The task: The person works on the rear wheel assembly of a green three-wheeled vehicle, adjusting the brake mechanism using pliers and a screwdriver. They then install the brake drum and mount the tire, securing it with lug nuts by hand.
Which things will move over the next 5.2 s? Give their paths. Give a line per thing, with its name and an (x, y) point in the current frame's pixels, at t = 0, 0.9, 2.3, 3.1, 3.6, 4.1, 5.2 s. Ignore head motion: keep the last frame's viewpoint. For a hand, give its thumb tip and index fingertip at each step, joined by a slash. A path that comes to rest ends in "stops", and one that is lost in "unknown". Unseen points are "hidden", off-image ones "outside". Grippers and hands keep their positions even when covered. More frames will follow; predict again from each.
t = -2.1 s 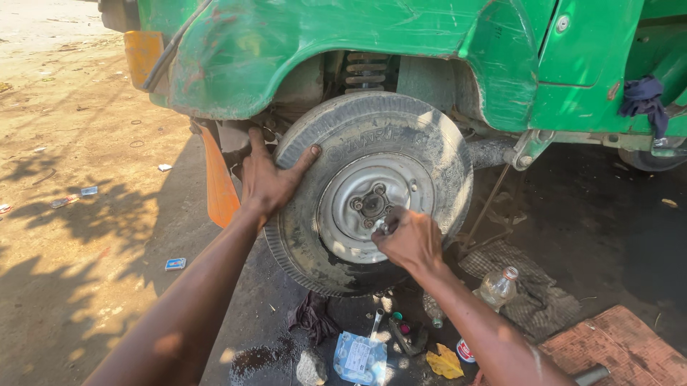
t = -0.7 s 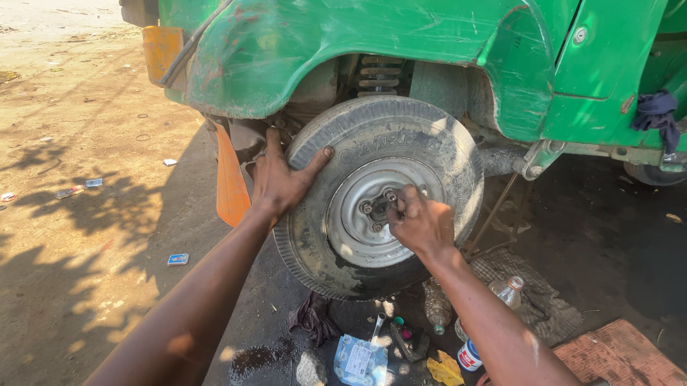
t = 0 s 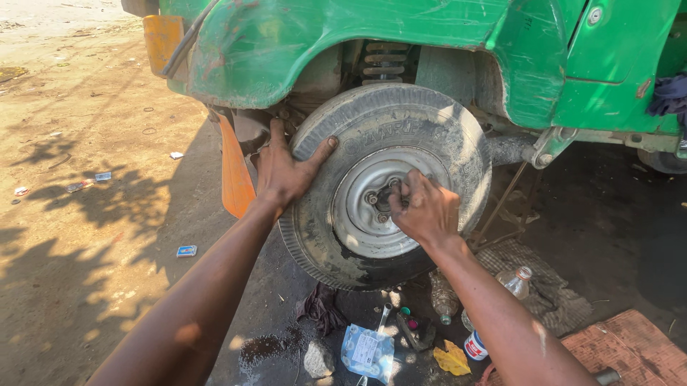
left hand: (336, 144)/(280, 119) (337, 146)/(281, 121) (337, 147)/(287, 123) (336, 147)/(287, 124) (336, 153)/(295, 127) (336, 158)/(296, 131) (336, 158)/(288, 124)
right hand: (397, 187)/(408, 186) (400, 190)/(406, 188) (401, 194)/(410, 184) (391, 195)/(407, 194) (376, 224)/(393, 217) (387, 214)/(392, 226) (384, 215)/(386, 239)

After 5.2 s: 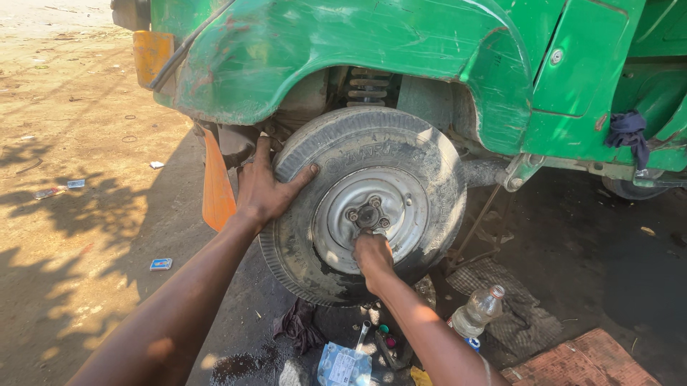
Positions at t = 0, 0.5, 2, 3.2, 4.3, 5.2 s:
right hand: (361, 228)/(363, 252) (358, 231)/(363, 247) (378, 230)/(394, 215) (384, 224)/(390, 215) (377, 226)/(392, 221) (353, 226)/(376, 220)

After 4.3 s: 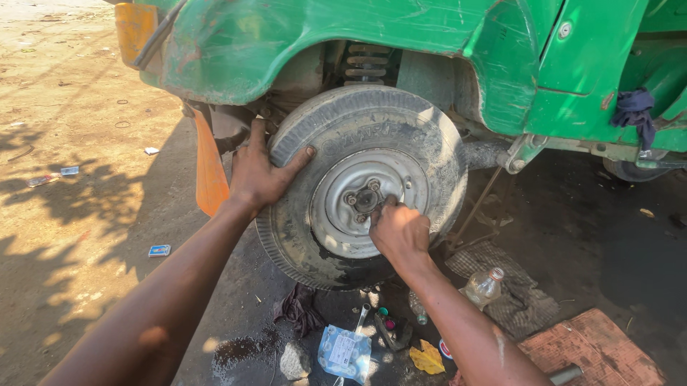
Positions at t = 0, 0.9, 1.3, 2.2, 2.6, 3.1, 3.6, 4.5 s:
right hand: (377, 211)/(393, 206) (353, 211)/(376, 205) (348, 199)/(358, 215) (348, 197)/(363, 215) (342, 205)/(369, 202) (342, 203)/(365, 196) (343, 205)/(360, 217) (380, 214)/(395, 203)

